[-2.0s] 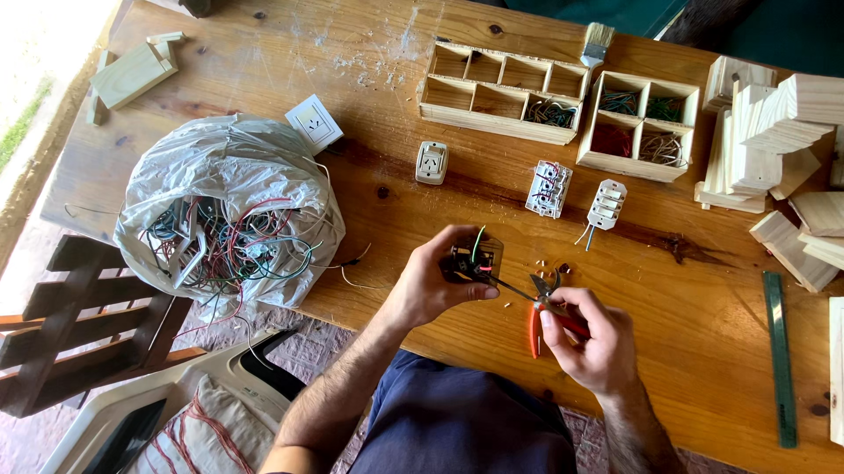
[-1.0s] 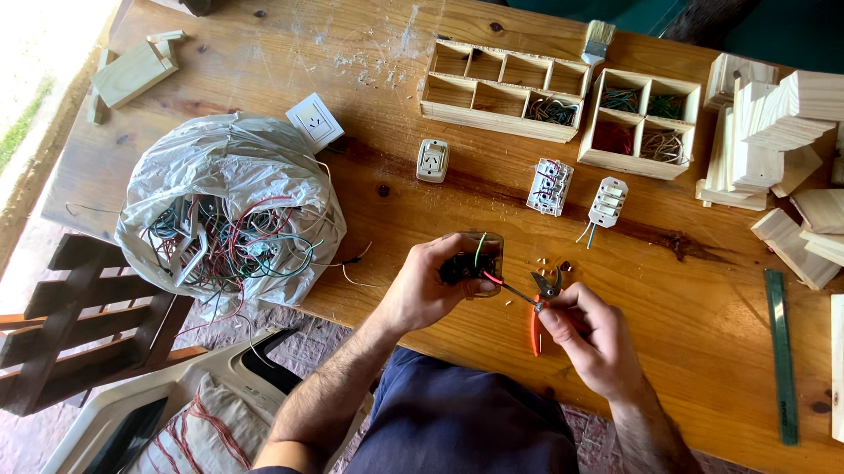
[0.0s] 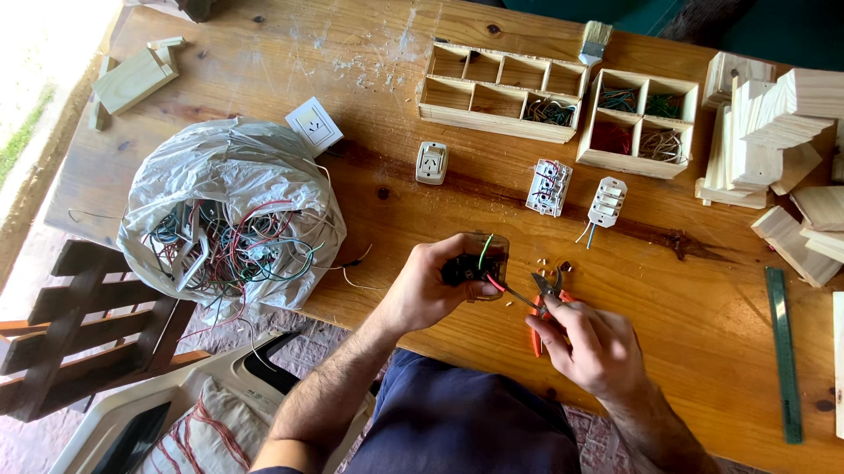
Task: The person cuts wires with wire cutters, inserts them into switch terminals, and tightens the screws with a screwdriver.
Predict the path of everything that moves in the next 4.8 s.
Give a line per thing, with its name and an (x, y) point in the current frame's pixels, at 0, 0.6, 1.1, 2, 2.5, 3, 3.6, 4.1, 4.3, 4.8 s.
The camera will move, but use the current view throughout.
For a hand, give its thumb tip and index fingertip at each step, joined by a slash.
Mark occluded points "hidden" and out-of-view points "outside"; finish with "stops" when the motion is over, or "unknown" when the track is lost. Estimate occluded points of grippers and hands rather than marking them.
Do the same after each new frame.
dark translucent switch with wires: (475, 266) (484, 262) (493, 263) (479, 253) (472, 256) (473, 253) (479, 263) (481, 263) (479, 257) (480, 274)
red-handled screwdriver: (541, 311) (547, 311) (546, 311) (553, 276) (542, 271) (580, 260) (570, 263) (571, 269) (571, 253) (550, 240)
left hand: (499, 292)/(501, 249) (509, 290)/(509, 247) (512, 292)/(513, 256) (503, 274)/(504, 240) (493, 272)/(489, 244) (497, 276)/(497, 246) (500, 281)/(497, 248) (501, 283)/(500, 248) (499, 275)/(498, 240) (495, 291)/(498, 262)
right hand: (531, 319)/(549, 301) (537, 328)/(561, 303) (554, 321)/(557, 327) (518, 286)/(525, 261) (508, 263)/(503, 258) (527, 269)/(533, 252) (523, 265)/(526, 259) (526, 270)/(529, 260) (544, 259)/(536, 243) (509, 254)/(510, 251)

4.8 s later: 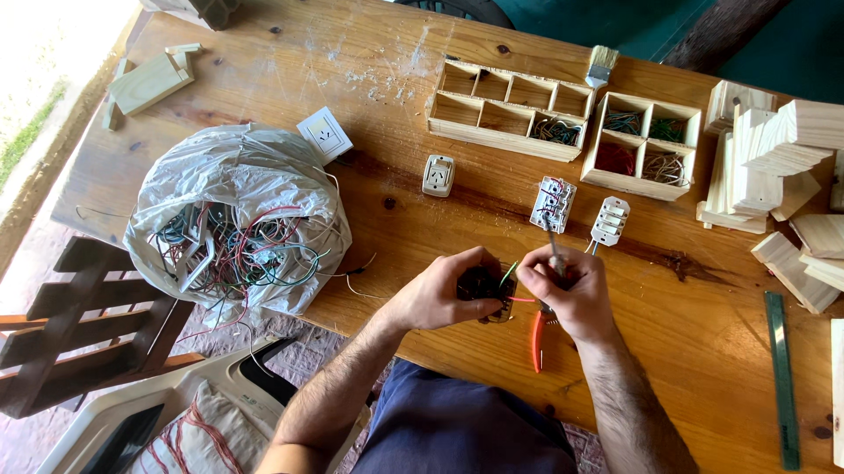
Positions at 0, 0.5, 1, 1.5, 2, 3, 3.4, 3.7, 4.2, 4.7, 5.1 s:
dark translucent switch with wires: (485, 287) (488, 268) (481, 274) (483, 264) (462, 273) (454, 284) stops
red-handled screwdriver: (555, 257) (547, 257) (542, 271) (531, 265) (513, 285) (501, 276) stops
light blue wire: hidden hidden hidden hidden hidden hidden hidden hidden (302, 294) (300, 308) (280, 337)
left hand: (500, 305)/(503, 276) (492, 276)/(500, 232) (497, 295)/(498, 238) (496, 277)/(480, 236) (465, 284)/(464, 262) (416, 296)/(408, 278) (325, 309)/(322, 303) (305, 312)/(302, 301) (280, 296)/(275, 285) (274, 296)/(258, 288) (266, 304)/(250, 284)
right hand: (515, 269)/(516, 266) (533, 268)/(524, 265) (504, 281)/(507, 267) (513, 274)/(511, 263) (506, 295)/(513, 286) (465, 271)/(466, 268) (335, 279)/(343, 252) (320, 274)/(323, 252) (320, 284)/(311, 274) (306, 344)/(309, 339) (303, 368)/(305, 369)

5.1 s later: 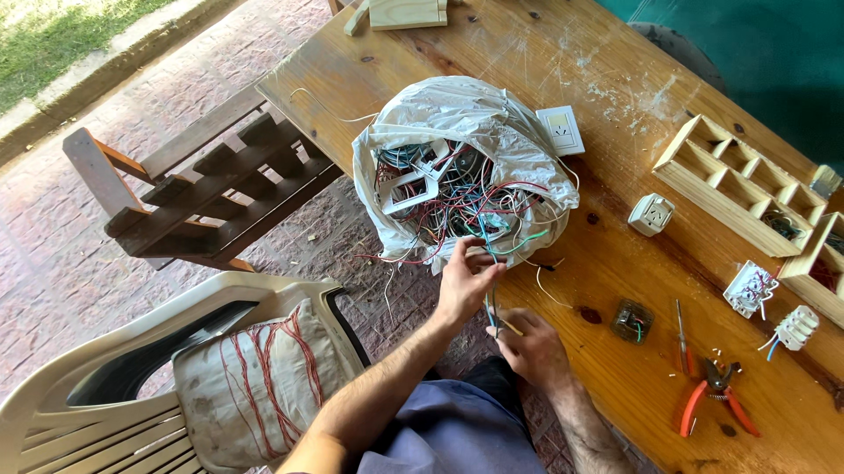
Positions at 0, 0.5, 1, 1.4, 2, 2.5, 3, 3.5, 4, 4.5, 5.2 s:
orange-handled wire cutters: (716, 392) (716, 392) (716, 392) (716, 392) (716, 392) (726, 390) (704, 340) (686, 324) stops
light blue wire: (492, 300) (593, 329) (573, 278) (597, 285) (603, 270) (666, 279) (681, 283) (684, 288) (688, 291) stops
left hand: (506, 266)/(485, 240) (537, 336)/(546, 284) (514, 305)/(521, 291) (576, 292)/(576, 280) (598, 275)/(594, 281) (666, 281)/(663, 288) (685, 287)/(678, 291) (686, 290)/(679, 297) (693, 293)/(684, 297) (692, 293)/(686, 298) (692, 296)/(685, 305)
right hand: (493, 338)/(498, 339) (561, 277)/(537, 264) (611, 287)/(600, 275) (615, 291)/(611, 284) (682, 374)/(750, 363) (711, 419)/(748, 413) (691, 361)/(703, 363) (690, 363)/(679, 336) (689, 361)/(674, 332) (682, 356)/(673, 332) (683, 356)/(684, 319)

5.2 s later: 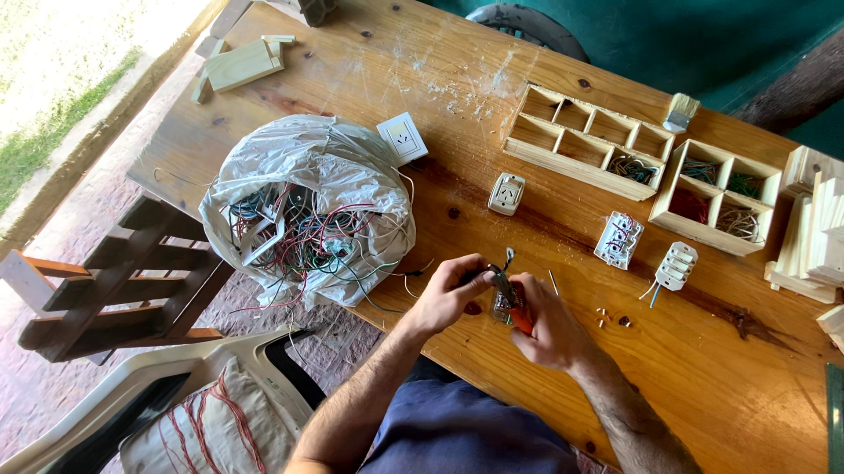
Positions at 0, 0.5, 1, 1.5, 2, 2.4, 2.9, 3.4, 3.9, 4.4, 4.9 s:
light blue wire: (492, 274) (489, 273) (483, 272) (466, 287) (467, 288) (457, 322) (447, 339) (444, 328) (471, 276) (474, 277) (451, 308)
left hand: (495, 274)/(496, 283) (495, 271)/(492, 286) (493, 271)/(492, 285) (491, 271)/(488, 286) (491, 273)/(488, 288) (490, 275)/(479, 292) (489, 286)/(469, 292) (486, 273)/(481, 290) stops
right hand: (518, 331)/(509, 295) (512, 320)/(505, 284) (512, 319)/(504, 293) (515, 319)/(504, 278) (506, 317)/(507, 279) (509, 300)/(510, 272) (516, 292)/(521, 283) (519, 316)/(510, 287) (517, 320)/(512, 297) (520, 321)/(517, 302) (519, 312)/(518, 295)

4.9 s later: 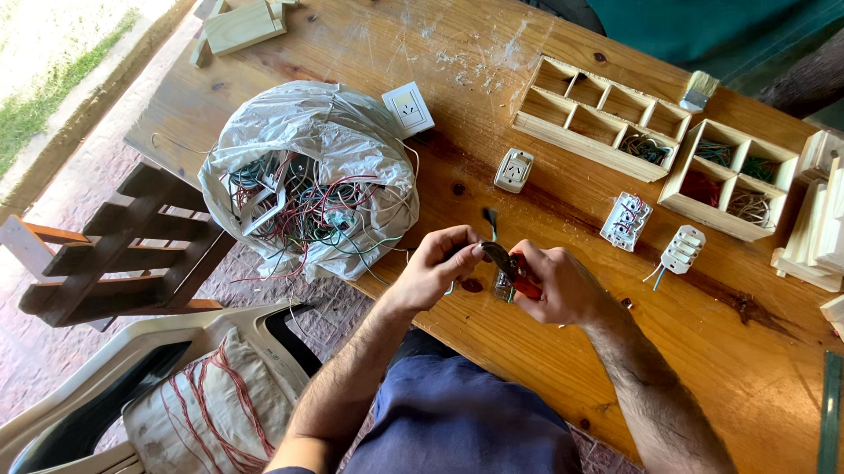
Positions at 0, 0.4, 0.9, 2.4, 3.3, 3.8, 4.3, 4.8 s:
orange-handled wire cutters: (514, 270) (521, 261) (554, 282) (641, 253) (574, 270) (552, 290) (573, 279) (539, 298)
light blue wire: (451, 284) (438, 288) (426, 292) hidden (397, 294) (466, 246) (494, 254) (516, 254)
short wire end with black tape: (491, 220) (491, 220) (480, 229) (653, 107) hidden hidden hidden hidden
left hand: (484, 249)/(482, 261) (483, 237)/(484, 251) (471, 235)/(484, 233) (641, 159)/(646, 155) (461, 252)/(451, 238) (471, 249)/(468, 251) (485, 256)/(487, 265) (511, 257)/(510, 263)
right hand: (519, 291)/(520, 274) (526, 289)/(517, 271) (550, 312)/(559, 290) (614, 249)/(626, 261) (559, 270)/(560, 269) (536, 297)/(538, 307) (557, 289)/(557, 296) (529, 307)/(539, 314)

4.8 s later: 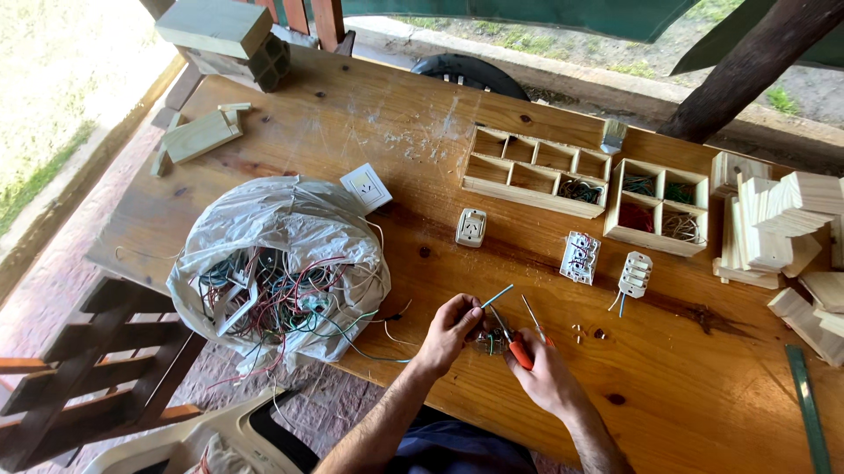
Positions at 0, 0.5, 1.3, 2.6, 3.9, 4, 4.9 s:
orange-handled wire cutters: (514, 342) (509, 336) (505, 337) (484, 317) (490, 311) (490, 312) (484, 301)
light blue wire: (483, 305) (479, 304) (484, 307) (467, 291) (476, 284) (475, 283) (468, 271)
left hand: (480, 308)/(481, 314) (480, 305)/(479, 311) (487, 306)/(481, 313) (468, 291)/(461, 303) (472, 283)/(474, 297) (472, 281)/(474, 298) (466, 275)/(473, 288)
right hand: (507, 353)/(518, 358) (503, 352)/(509, 347) (505, 361)/(505, 347) (483, 331)/(477, 300) (488, 322)/(484, 296) (486, 320)/(485, 297) (482, 316)/(484, 304)

